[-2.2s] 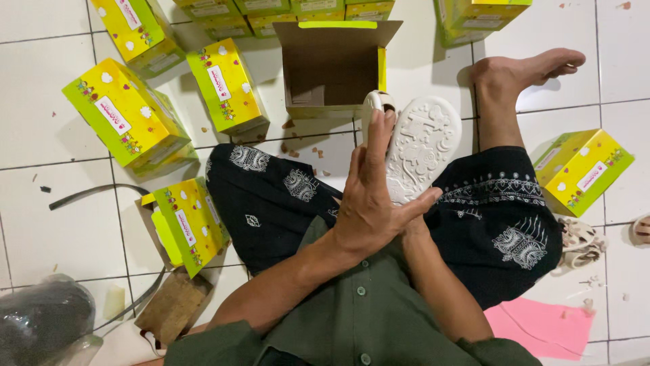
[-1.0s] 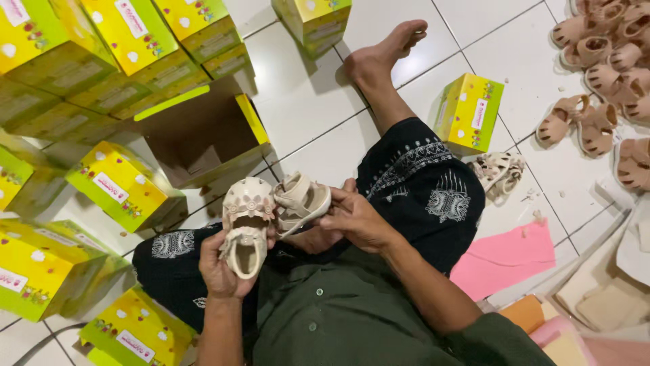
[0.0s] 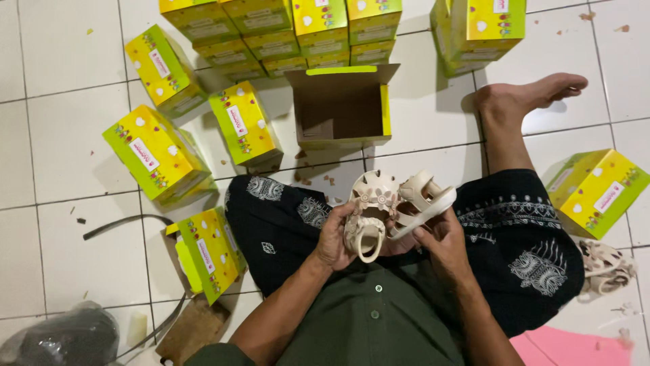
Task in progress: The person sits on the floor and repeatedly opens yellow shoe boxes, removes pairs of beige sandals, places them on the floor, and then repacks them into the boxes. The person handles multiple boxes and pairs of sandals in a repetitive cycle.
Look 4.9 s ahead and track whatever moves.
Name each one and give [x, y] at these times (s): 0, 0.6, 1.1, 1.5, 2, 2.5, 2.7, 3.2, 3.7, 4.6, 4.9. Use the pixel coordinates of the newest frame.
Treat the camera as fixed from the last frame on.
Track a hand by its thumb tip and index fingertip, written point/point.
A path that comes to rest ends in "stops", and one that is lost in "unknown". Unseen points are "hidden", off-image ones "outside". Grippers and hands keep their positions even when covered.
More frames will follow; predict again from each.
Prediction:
beige toddler sandal: [420, 202] [430, 203] [444, 202] [440, 203] [440, 199] [442, 197] [441, 199] [475, 200] [416, 208] [351, 219] [349, 212]
beige toddler sandal: [371, 213] [389, 189] [396, 176] stops
yellow and green shoe box: [342, 107] [342, 107] [342, 107] [318, 125] [338, 122] [352, 133] [341, 126] [325, 196] [278, 203] [288, 194] [284, 197]
left hand: [350, 201]/[384, 202] [379, 175]/[396, 177] [321, 134]/[322, 143] [290, 149]/[317, 148] [310, 165]/[300, 146] [308, 157]/[294, 126] [320, 175]/[317, 157] [280, 205]/[275, 206] [255, 216]/[217, 193] [270, 213]/[262, 218] [285, 213]/[278, 213]
right hand: [414, 229]/[427, 190] [428, 214]/[435, 196] [448, 211]/[445, 198] [444, 207]/[441, 195] [445, 203]/[441, 192] [447, 203]/[443, 188] [445, 205]/[441, 191] [488, 212]/[474, 183] [433, 218]/[410, 192] [378, 197]/[379, 180] [370, 182]/[365, 169]

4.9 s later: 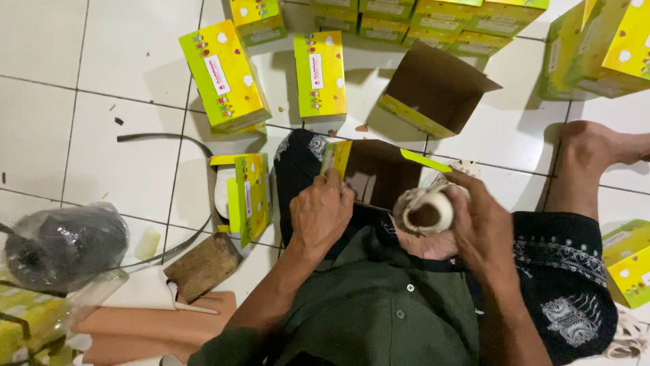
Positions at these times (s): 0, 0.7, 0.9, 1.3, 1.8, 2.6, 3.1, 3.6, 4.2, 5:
beige toddler sandal: [424, 210] [378, 188] [364, 180] [372, 178] [370, 187] [404, 187] [524, 184] [560, 154] outside outside
beige toddler sandal: [462, 171] [462, 171] [462, 171] [462, 171] [436, 187] [458, 209] [458, 209] [458, 209] [464, 211] [491, 154]
yellow and green shoe box: [371, 175] [373, 174] [375, 175] [391, 170] [411, 190] [466, 192] [611, 194] [644, 155] outside outside
left hand: [343, 186]/[333, 184] [346, 186]/[335, 187] [347, 188]/[335, 185] [347, 189]/[333, 186] [325, 180]/[322, 179] [372, 187]/[362, 189] [479, 170]/[468, 168] [469, 155]/[458, 155] [459, 217]/[456, 182] [470, 144]/[473, 153]
right hand: [451, 186]/[449, 171] [387, 194]/[396, 182] [374, 194]/[385, 175] [412, 185]/[416, 171] [443, 199]/[446, 168] [394, 201]/[408, 182] [493, 189]/[506, 177] [492, 178]/[509, 168] [505, 212]/[515, 205] [495, 190]/[518, 158]

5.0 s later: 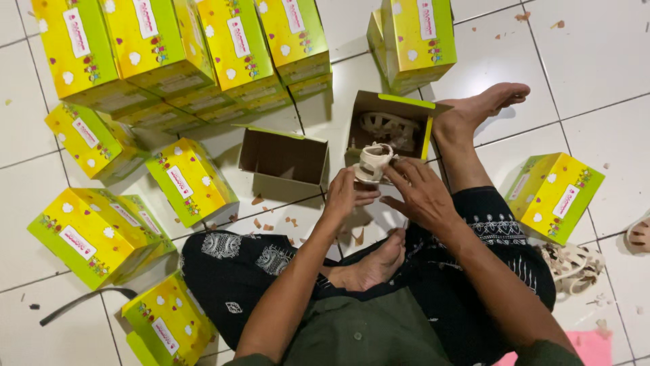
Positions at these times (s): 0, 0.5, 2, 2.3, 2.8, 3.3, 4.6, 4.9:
beige toddler sandal: [388, 129] [388, 129] [367, 246] [335, 270] [317, 280] [349, 295] hidden hidden
beige toddler sandal: [373, 166] [405, 145] [361, 203] [346, 224] [345, 232] [341, 237] hidden hidden
yellow and green shoe box: [391, 129] [388, 120] [365, 227] [341, 248] [333, 253] [347, 261] [340, 249] [334, 244]
left hand: [352, 166]/[364, 167] [371, 164]/[372, 143] [342, 206]/[348, 188] [328, 216]/[338, 204] [316, 230]/[332, 210] [316, 223]/[324, 214] [304, 222]/[307, 214] [303, 219]/[303, 214]
right hand: [391, 197]/[387, 165] [409, 146]/[404, 121] [417, 210]/[418, 193] [383, 219]/[377, 196] [373, 220]/[368, 202] [365, 266]/[363, 243] [337, 218]/[341, 208] [332, 213]/[341, 202]

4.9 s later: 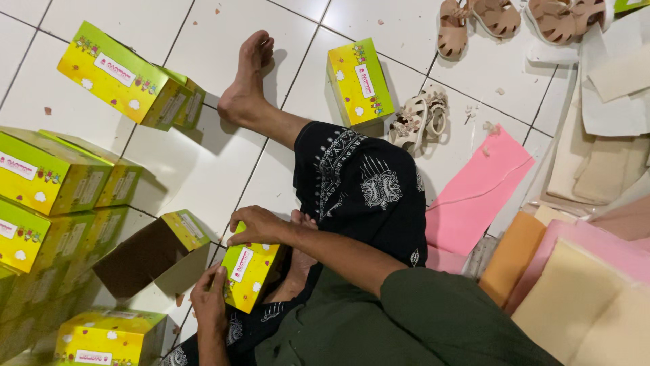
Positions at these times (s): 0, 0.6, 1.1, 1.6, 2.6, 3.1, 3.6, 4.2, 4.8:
yellow and green shoe box: [252, 266] [254, 272] [225, 197] [212, 152] stops
yellow and green shoe box: [360, 83] [360, 83] [360, 83] [355, 72] [200, 350] [214, 310] [251, 235] [226, 228] outside
left hand: [222, 270]/[225, 264] [220, 277]/[222, 266] [187, 283]/[204, 265] [210, 296]/[224, 283] [191, 281]/[232, 244] [187, 317]/[172, 269] [225, 252]/[200, 226] outside outside
right hand: [231, 246]/[235, 230] [249, 253]/[248, 229] [263, 189]/[266, 180] [333, 112]/[355, 55] [308, 327]/[203, 305] [239, 299]/[214, 237] [259, 230]/[247, 204] [234, 239]/[205, 214] outside

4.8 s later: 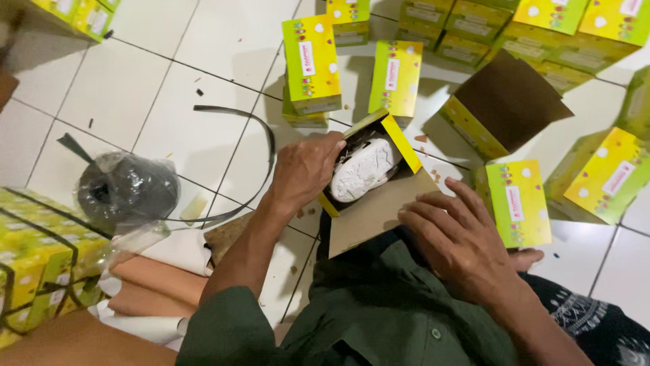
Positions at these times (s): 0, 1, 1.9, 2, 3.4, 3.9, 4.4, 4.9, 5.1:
yellow and green shoe box: [513, 203] [512, 196] [499, 203] [499, 202] [515, 218] [531, 217] [538, 210] stops
yellow and green shoe box: [374, 178] [263, 168] [266, 174] stops
beige toddler sandal: hidden hidden hidden hidden [499, 208] [535, 226] [504, 203] [488, 203] [481, 204]
left hand: [342, 144]/[340, 145] [238, 163]/[235, 168] [379, 176]/[383, 159] [434, 191]/[437, 172] [476, 217]/[466, 217] [485, 205]/[479, 186] [484, 172]/[524, 201] [461, 177]/[505, 208] [454, 180]/[496, 210]
right hand: [415, 232]/[399, 208] [480, 219]/[542, 187] [475, 209]/[524, 194] [473, 208]/[522, 195] [483, 232]/[509, 213] [546, 243]/[555, 231] [569, 189]/[542, 178] [542, 189]/[518, 181] [531, 190]/[506, 184]

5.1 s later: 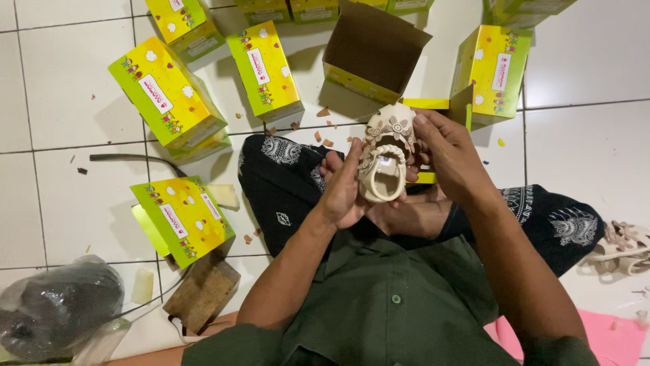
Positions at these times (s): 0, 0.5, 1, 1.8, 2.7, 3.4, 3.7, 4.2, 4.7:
yellow and green shoe box: [374, 54] [374, 54] [374, 54] [374, 54] [374, 54] [374, 54] [374, 54] [398, 43] [358, 40]
yellow and green shoe box: [429, 137] [429, 137] [440, 128] [442, 123] [464, 131] [442, 129] [442, 134] [453, 137] [440, 134]
beige toddler sandal: [387, 151] [435, 138] [433, 141] [428, 136] stops
left hand: [355, 140]/[403, 150] [370, 144]/[379, 138] [409, 157]/[401, 143] [412, 161]/[398, 142] [407, 166]/[402, 155] [410, 162]/[396, 144] [369, 105]/[377, 73] [357, 85]/[363, 70] [378, 81]/[384, 77]
right hand: [420, 119]/[401, 122] [437, 157]/[456, 129] [408, 165]/[436, 147] [417, 158]/[441, 127] [416, 169]/[435, 136] [429, 161]/[439, 135] [472, 156]/[478, 133] [470, 158]/[477, 135] [474, 150]/[478, 132]

